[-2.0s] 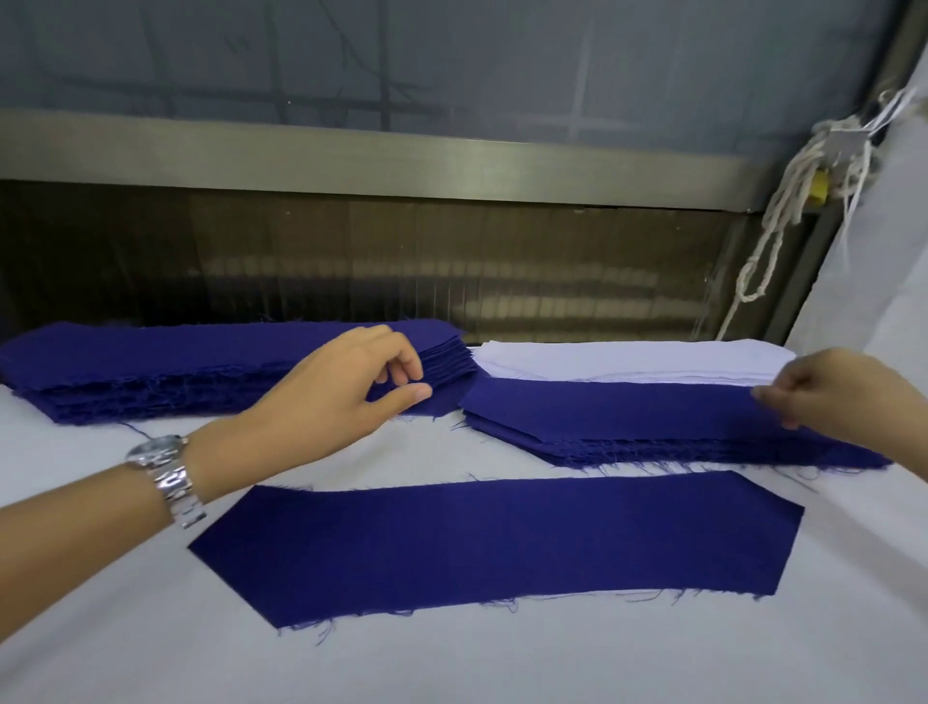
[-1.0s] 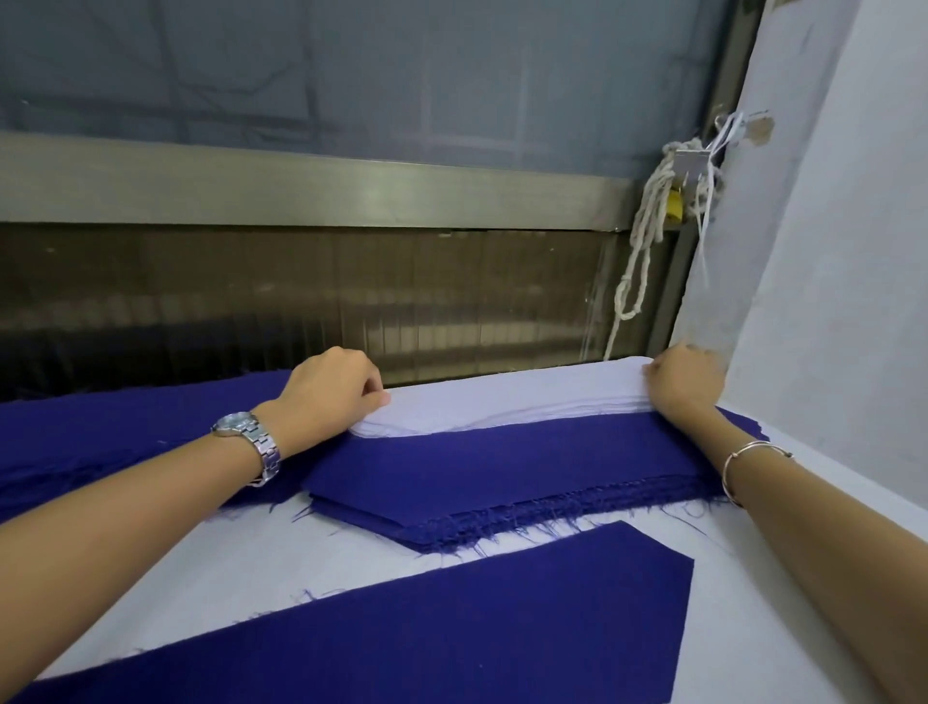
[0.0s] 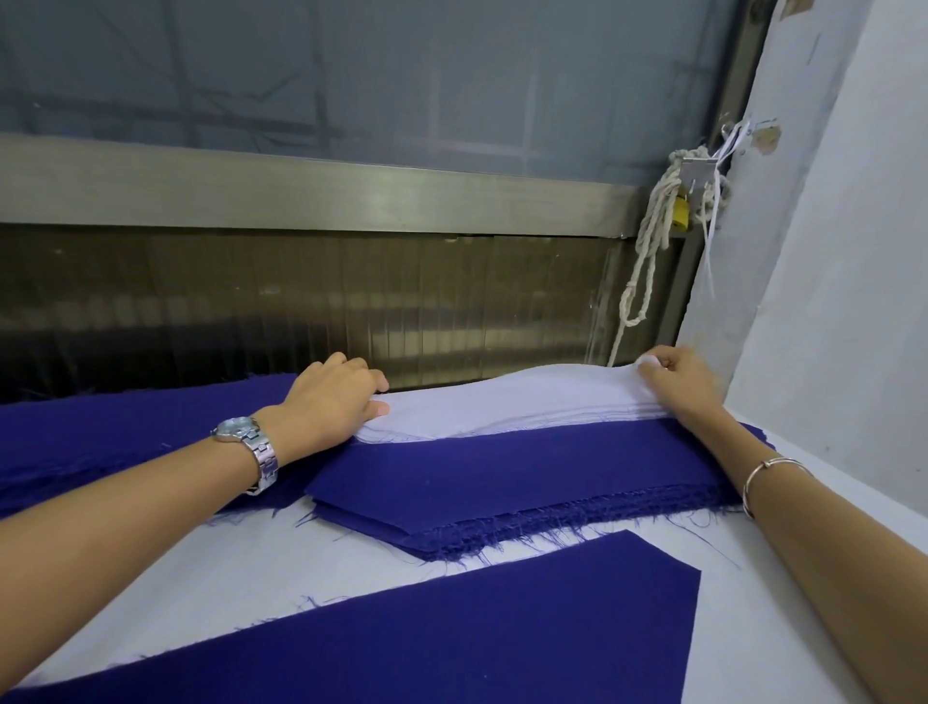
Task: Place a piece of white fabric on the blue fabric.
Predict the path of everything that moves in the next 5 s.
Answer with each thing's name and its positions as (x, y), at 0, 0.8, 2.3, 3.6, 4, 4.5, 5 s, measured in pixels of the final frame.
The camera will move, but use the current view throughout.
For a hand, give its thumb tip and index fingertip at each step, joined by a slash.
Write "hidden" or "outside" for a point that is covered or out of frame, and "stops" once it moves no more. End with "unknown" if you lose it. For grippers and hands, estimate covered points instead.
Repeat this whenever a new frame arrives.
white fabric collar piece: (519, 395) (530, 388) (345, 578) (356, 670) (359, 670) (343, 674) (356, 680)
left hand: (388, 398)/(388, 378) (396, 382)/(396, 365) (0, 577)/outside outside outside outside (0, 599)/outside
right hand: (644, 361)/(631, 371) (669, 346)/(679, 351) (620, 507)/(629, 520) (624, 580)/(650, 547) (630, 591)/(655, 552) (649, 571)/(688, 574) (652, 450)/(688, 481)

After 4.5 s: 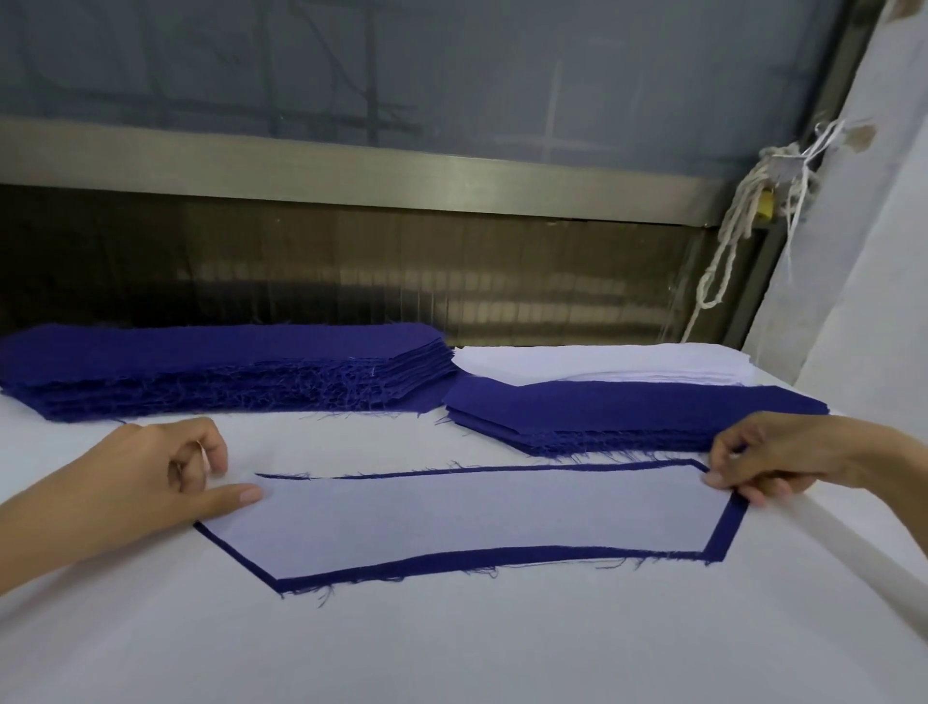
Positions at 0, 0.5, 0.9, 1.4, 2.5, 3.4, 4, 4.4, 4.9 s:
white fabric collar piece: (602, 361) (602, 361) (602, 361) (602, 361) (603, 343) (574, 312) (473, 484) (470, 506) (465, 503)
left hand: (246, 499)/(206, 477) (290, 424)/(284, 412) (455, 352)/(452, 347) (495, 353)/(469, 344) (493, 352)/(483, 329) (435, 291)/(421, 315) (276, 451)/(255, 484) (280, 481)/(198, 495) (267, 494)/(197, 505)
right hand: (706, 487)/(739, 489) (717, 402)/(747, 427) (725, 357)/(729, 369) (695, 346)/(697, 353) (726, 335)/(731, 340) (733, 319)/(734, 329) (694, 459)/(713, 466) (680, 466)/(699, 480) (691, 480)/(707, 477)

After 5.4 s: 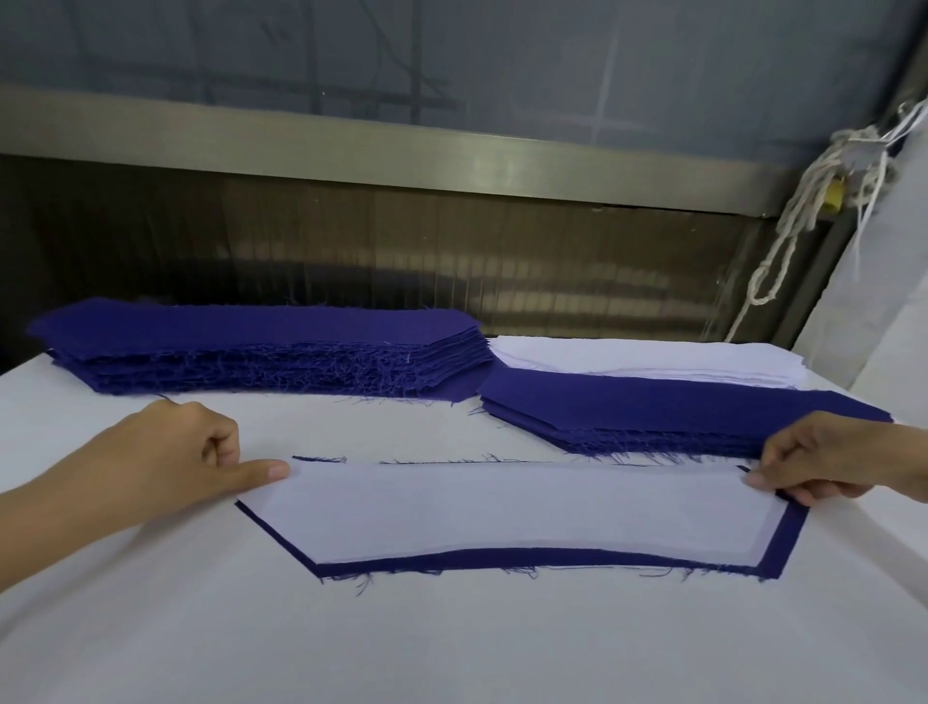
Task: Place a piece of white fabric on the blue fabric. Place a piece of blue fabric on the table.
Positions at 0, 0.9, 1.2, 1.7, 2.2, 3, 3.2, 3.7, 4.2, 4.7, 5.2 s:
left hand: (274, 471)/(245, 462) (270, 464)/(224, 468) (270, 460)/(222, 464) (267, 462)/(212, 470) (264, 466)/(201, 474) (249, 471)/(195, 483) (251, 474)/(195, 486) (252, 477)/(192, 488) (255, 474)/(197, 485) (257, 465)/(200, 482) (263, 353)/(237, 377)
right hand: (744, 486)/(784, 495) (733, 473)/(732, 478) (728, 471)/(720, 470) (728, 465)/(731, 469) (728, 460)/(724, 458) (738, 478)/(734, 480) (754, 482)/(751, 490) (765, 508)/(786, 519) (757, 511)/(807, 512) (755, 501)/(812, 508) (628, 411)/(641, 429)

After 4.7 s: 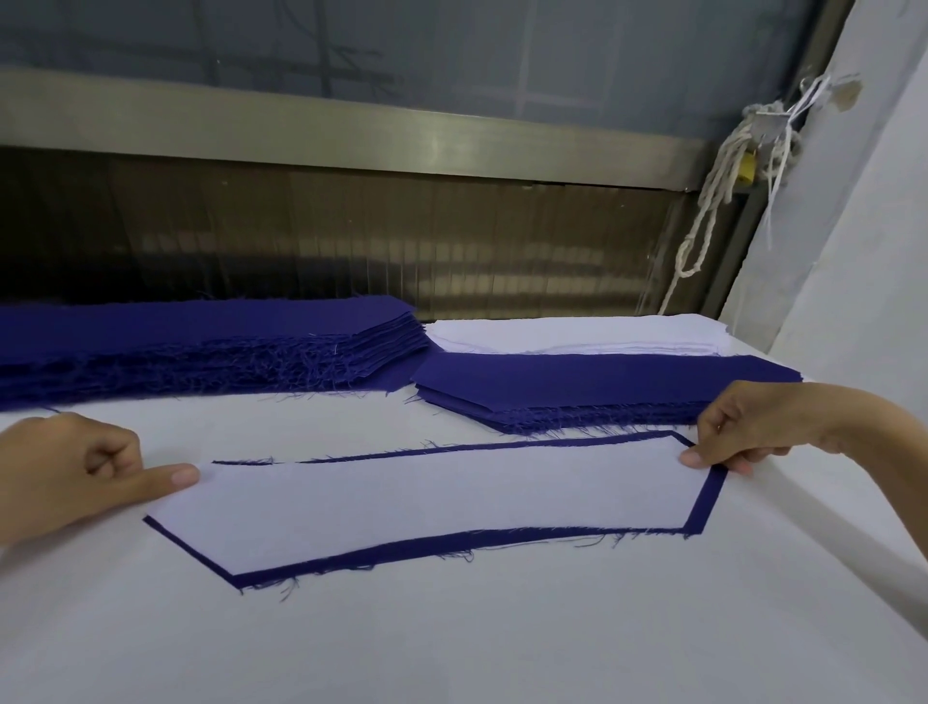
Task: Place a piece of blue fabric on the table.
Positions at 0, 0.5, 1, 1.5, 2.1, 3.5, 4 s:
white fabric collar piece: (444, 492) (419, 496) stops
blue fabric collar piece: (186, 321) (186, 321) (186, 321) (190, 320) (199, 319) (354, 299) (459, 472)
left hand: (171, 476)/(105, 500) (162, 353)/(131, 382) (178, 302)/(185, 298) (188, 317)/(187, 314) (198, 314)/(189, 315) (126, 282)/(141, 283) (207, 441)/(209, 462)
right hand: (680, 465)/(730, 466) (560, 388)/(573, 405) (384, 294)/(402, 314) (361, 298)/(392, 306) (377, 275)/(388, 296) (589, 265)/(591, 264) (692, 447)/(718, 435)

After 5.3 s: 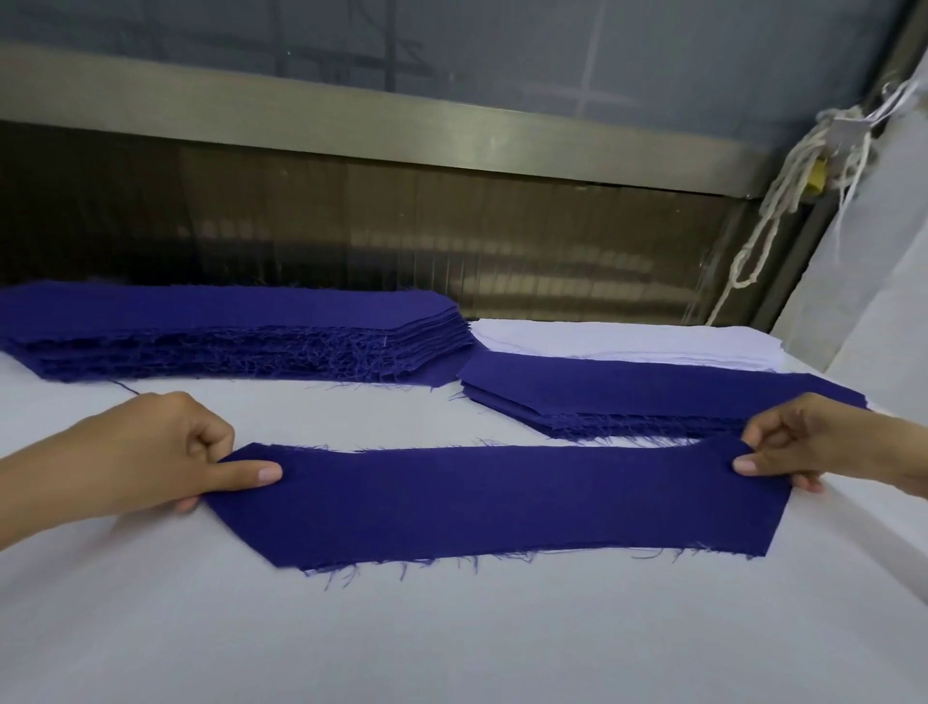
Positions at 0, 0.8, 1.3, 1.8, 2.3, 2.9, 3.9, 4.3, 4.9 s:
blue fabric collar piece: (500, 499) (511, 498) (515, 498) (507, 491) (616, 361) (661, 379) (659, 381) (648, 377) (648, 377)
blue fabric collar piece: (232, 309) (232, 309) (232, 309) (232, 309) (232, 309) (232, 309) (232, 309) (232, 309) (251, 309)
left hand: (274, 465)/(182, 481) (293, 473)/(296, 428) (303, 486)/(310, 442) (271, 478)/(290, 445) (435, 336)/(417, 358) (500, 362)/(471, 374) (478, 336)/(445, 368) (356, 276)/(338, 290) (210, 292)/(213, 289)
right hand: (741, 479)/(752, 472) (740, 470)/(749, 463) (729, 478)/(712, 438) (736, 458)/(711, 447) (794, 350)/(788, 352) (809, 386)/(847, 395) (848, 389)/(891, 371) (642, 343)/(632, 340) (422, 291)/(437, 299)

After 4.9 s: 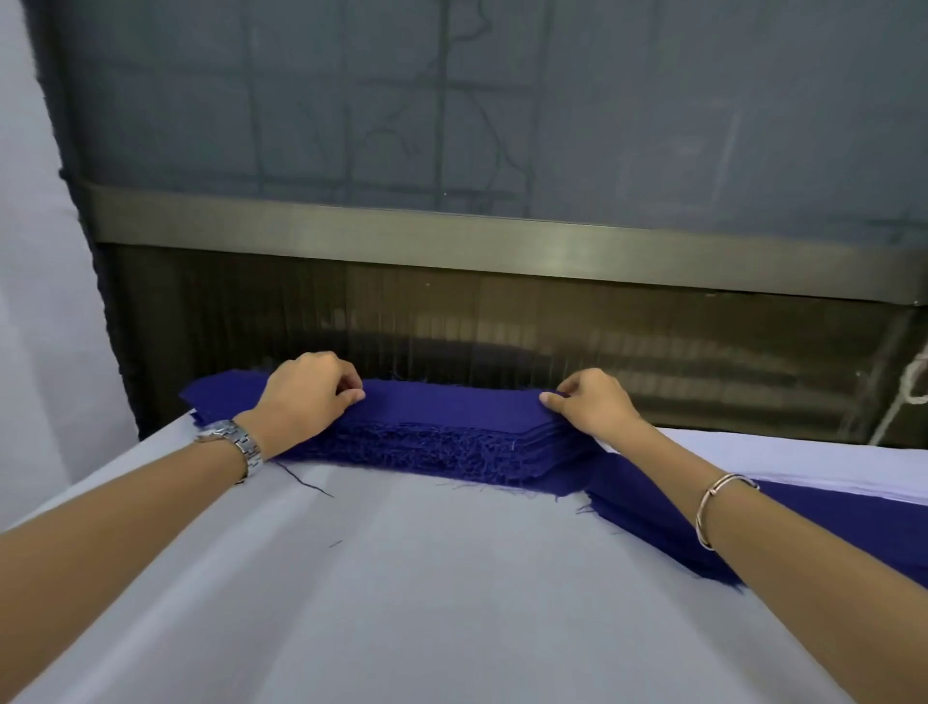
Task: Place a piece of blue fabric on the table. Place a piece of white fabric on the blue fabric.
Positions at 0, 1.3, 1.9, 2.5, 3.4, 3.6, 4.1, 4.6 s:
blue fabric collar piece: (389, 402) (442, 376) (598, 565) (632, 636) (613, 631) (609, 641) stops
left hand: (359, 387)/(360, 383) (321, 343)/(335, 338) (391, 498)/(401, 506) (413, 567)/(345, 544) (438, 537)/(402, 519) (509, 492)/(503, 480) (638, 404)/(651, 409) (631, 418)/(627, 425)
right hand: (542, 391)/(554, 399) (633, 357)/(632, 363) (870, 578)/(912, 587) (918, 649)/outside outside (918, 526)/outside outside outside

